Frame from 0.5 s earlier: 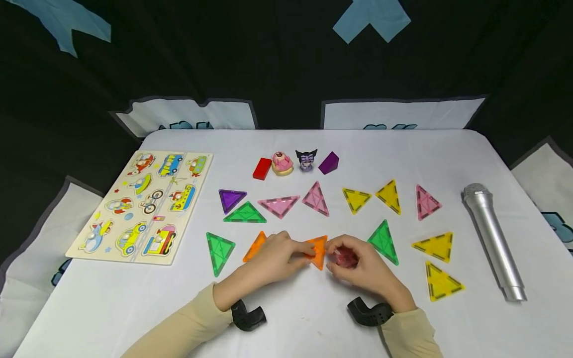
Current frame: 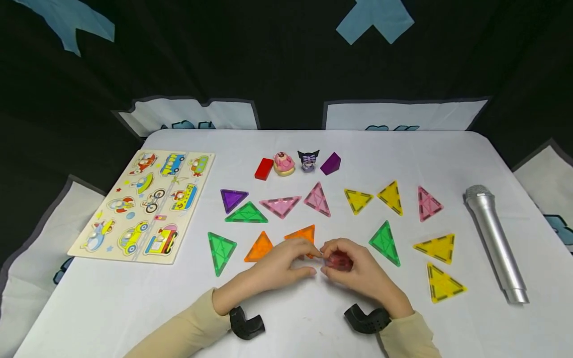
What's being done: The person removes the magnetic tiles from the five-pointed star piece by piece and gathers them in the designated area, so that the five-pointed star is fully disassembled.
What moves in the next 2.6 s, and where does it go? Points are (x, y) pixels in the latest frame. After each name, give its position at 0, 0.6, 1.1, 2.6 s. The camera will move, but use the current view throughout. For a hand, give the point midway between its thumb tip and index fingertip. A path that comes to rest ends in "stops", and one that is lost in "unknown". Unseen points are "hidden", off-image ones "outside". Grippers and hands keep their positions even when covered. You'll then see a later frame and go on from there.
pink triangular magnetic tile: (339, 261) (327, 254) (324, 249) hidden
pink triangular magnetic tile: (338, 263) (321, 257) (317, 264) hidden
left hand: (311, 263) (319, 255) (313, 264) unknown
right hand: (316, 262) (313, 250) (317, 246) unknown

